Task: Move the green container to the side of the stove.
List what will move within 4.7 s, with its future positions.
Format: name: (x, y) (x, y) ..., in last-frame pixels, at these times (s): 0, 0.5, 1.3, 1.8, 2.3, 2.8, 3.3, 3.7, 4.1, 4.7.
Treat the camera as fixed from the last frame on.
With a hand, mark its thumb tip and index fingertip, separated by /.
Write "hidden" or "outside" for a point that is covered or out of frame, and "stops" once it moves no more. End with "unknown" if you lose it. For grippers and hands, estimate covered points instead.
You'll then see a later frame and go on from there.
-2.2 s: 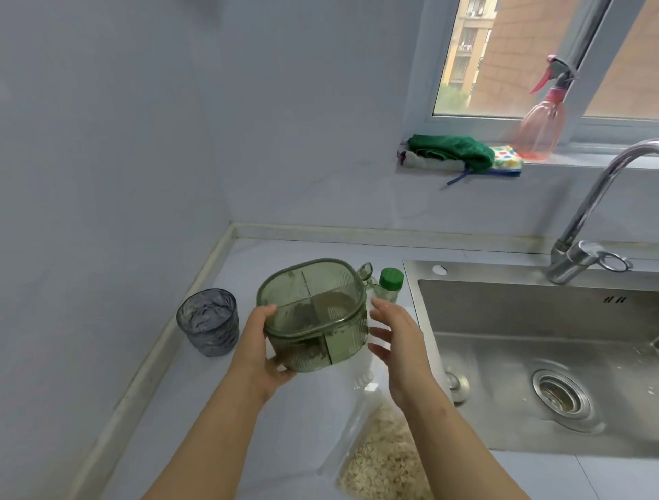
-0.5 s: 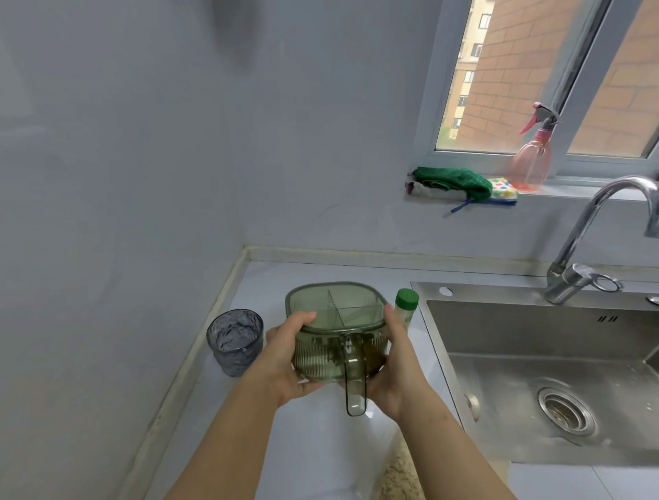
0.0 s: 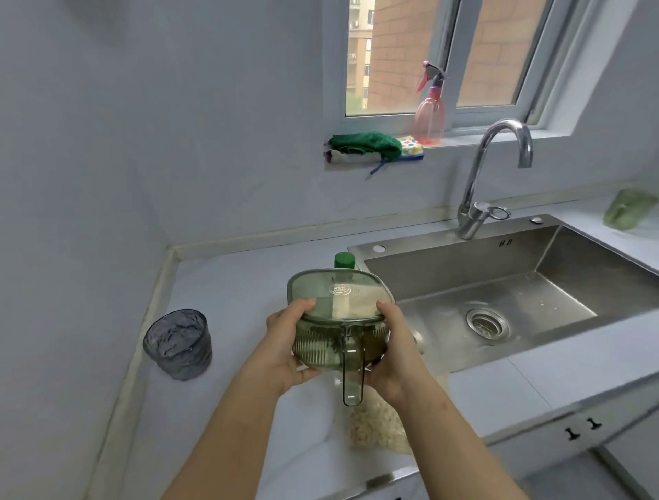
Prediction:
translucent green container with handle: (340, 320) outside hidden hidden hidden hidden hidden hidden hidden hidden
left hand: (316, 302)/(308, 308) (631, 409)/(598, 409) unknown
right hand: (373, 303)/(348, 310) outside/(656, 433) unknown

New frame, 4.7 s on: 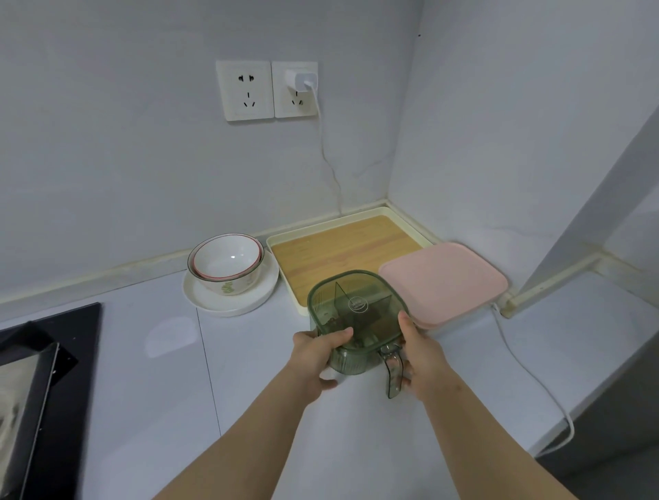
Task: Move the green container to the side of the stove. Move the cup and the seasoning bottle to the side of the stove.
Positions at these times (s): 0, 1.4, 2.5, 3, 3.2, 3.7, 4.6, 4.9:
translucent green container with handle: (357, 321) (347, 359) hidden hidden hidden hidden hidden hidden
left hand: (354, 331)/(325, 334) (255, 433)/(255, 439) unknown
right hand: (398, 310)/(395, 328) (319, 436)/(317, 425) unknown

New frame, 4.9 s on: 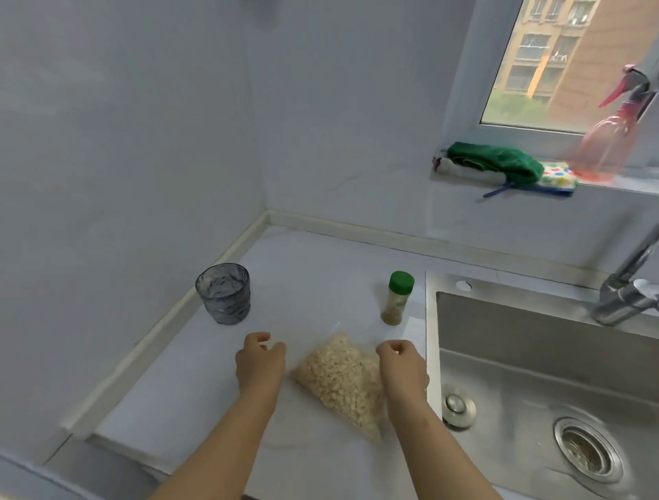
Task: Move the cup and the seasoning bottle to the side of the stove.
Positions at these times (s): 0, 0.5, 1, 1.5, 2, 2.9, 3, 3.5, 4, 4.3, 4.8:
gray textured glass cup: (224, 294) (224, 288) (257, 287) (269, 288) (311, 295) (320, 297) (319, 298) (318, 300) (308, 295) (315, 302) (327, 287)
seasoning bottle with green cap: (396, 298) (396, 298) (396, 298) (396, 298) (391, 307) (377, 309) (377, 310) (374, 309) (383, 302) (386, 307) (418, 319)
left hand: (277, 343)/(268, 334) (244, 304)/(187, 280) (269, 305)/(234, 287) (287, 283)/(249, 253) (323, 296)/(304, 258) (340, 318)/(302, 260) (337, 317)/(301, 266) (342, 322)/(310, 285) (311, 279)/(317, 280) (325, 286)/(326, 286) (328, 265)/(345, 280)
right hand: (384, 346)/(380, 342) (332, 320)/(329, 312) (336, 318)/(332, 315) (353, 307)/(350, 303) (396, 260)/(397, 249) (364, 310)/(371, 296) (362, 317)/(369, 303) (360, 315)/(368, 309) (364, 292)/(370, 296) (365, 292)/(364, 300) (395, 301)/(395, 312)

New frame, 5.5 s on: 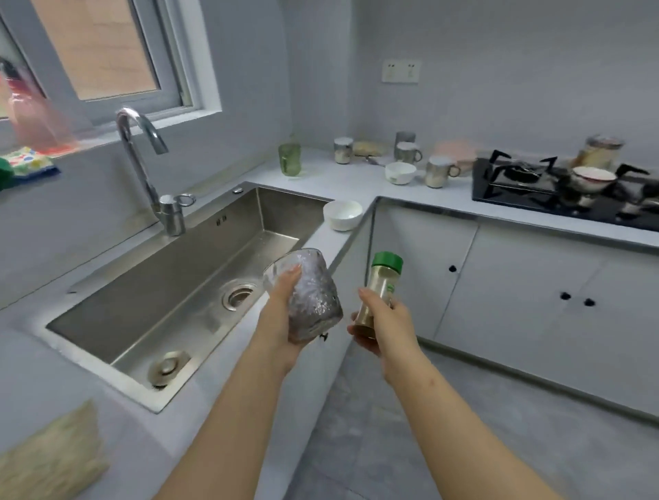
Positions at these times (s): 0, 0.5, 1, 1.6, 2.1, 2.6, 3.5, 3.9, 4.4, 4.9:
gray textured glass cup: (306, 295) (580, 288) outside outside outside outside outside outside outside outside
seasoning bottle with green cap: (378, 293) outside outside outside outside outside outside outside outside outside
left hand: (303, 267)/(315, 271) (594, 263)/(593, 274) outside outside outside outside outside outside outside outside
right hand: (357, 288)/(362, 296) (646, 304)/(653, 313) outside outside outside outside outside outside outside outside

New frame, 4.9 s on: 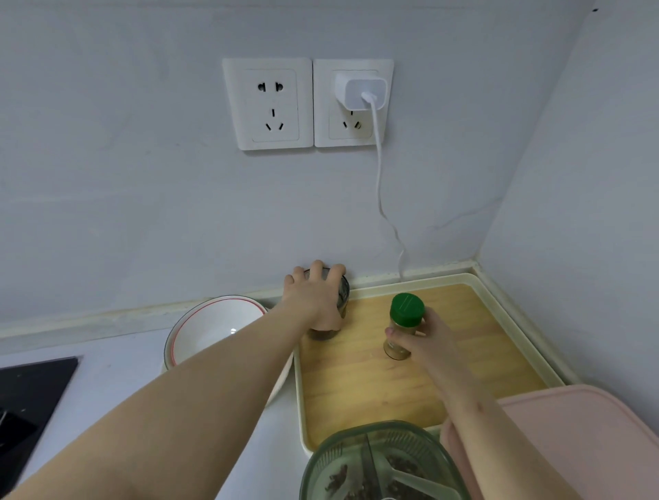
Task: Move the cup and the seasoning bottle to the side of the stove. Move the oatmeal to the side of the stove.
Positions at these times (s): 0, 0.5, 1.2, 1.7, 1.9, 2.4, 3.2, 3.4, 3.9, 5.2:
gray textured glass cup: (333, 299) (325, 302) (317, 300) stops
seasoning bottle with green cap: (403, 326) (402, 327) (349, 369) (318, 402) (320, 411) stops
left hand: (334, 315)/(340, 270) (316, 314)/(345, 273) (284, 320)/(301, 290) (220, 345)/(242, 321) (203, 361)/(224, 335) (136, 404)/(166, 365) outside unknown
right hand: (382, 328)/(396, 306) (381, 329)/(397, 309) (334, 379)/(335, 348) (286, 431)/(303, 381) (287, 444)/(304, 389) (234, 379)/(240, 385) outside unknown

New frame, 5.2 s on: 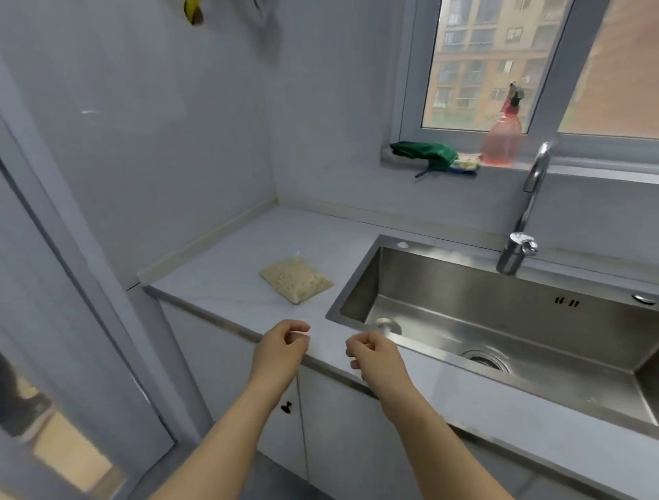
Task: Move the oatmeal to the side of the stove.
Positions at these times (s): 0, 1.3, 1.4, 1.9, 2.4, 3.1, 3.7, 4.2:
clear bag of oatmeal: (295, 278) (304, 262) (304, 265) (301, 283) (345, 328) hidden hidden hidden
left hand: (303, 335)/(312, 326) (308, 251)/(306, 255) (309, 252)/(307, 258) (305, 266)/(304, 274) (370, 303)/(370, 312) unknown
right hand: (350, 339)/(345, 341) (311, 263)/(309, 268) (310, 262)/(310, 268) (317, 269)/(328, 284) (384, 319)/(392, 334) unknown

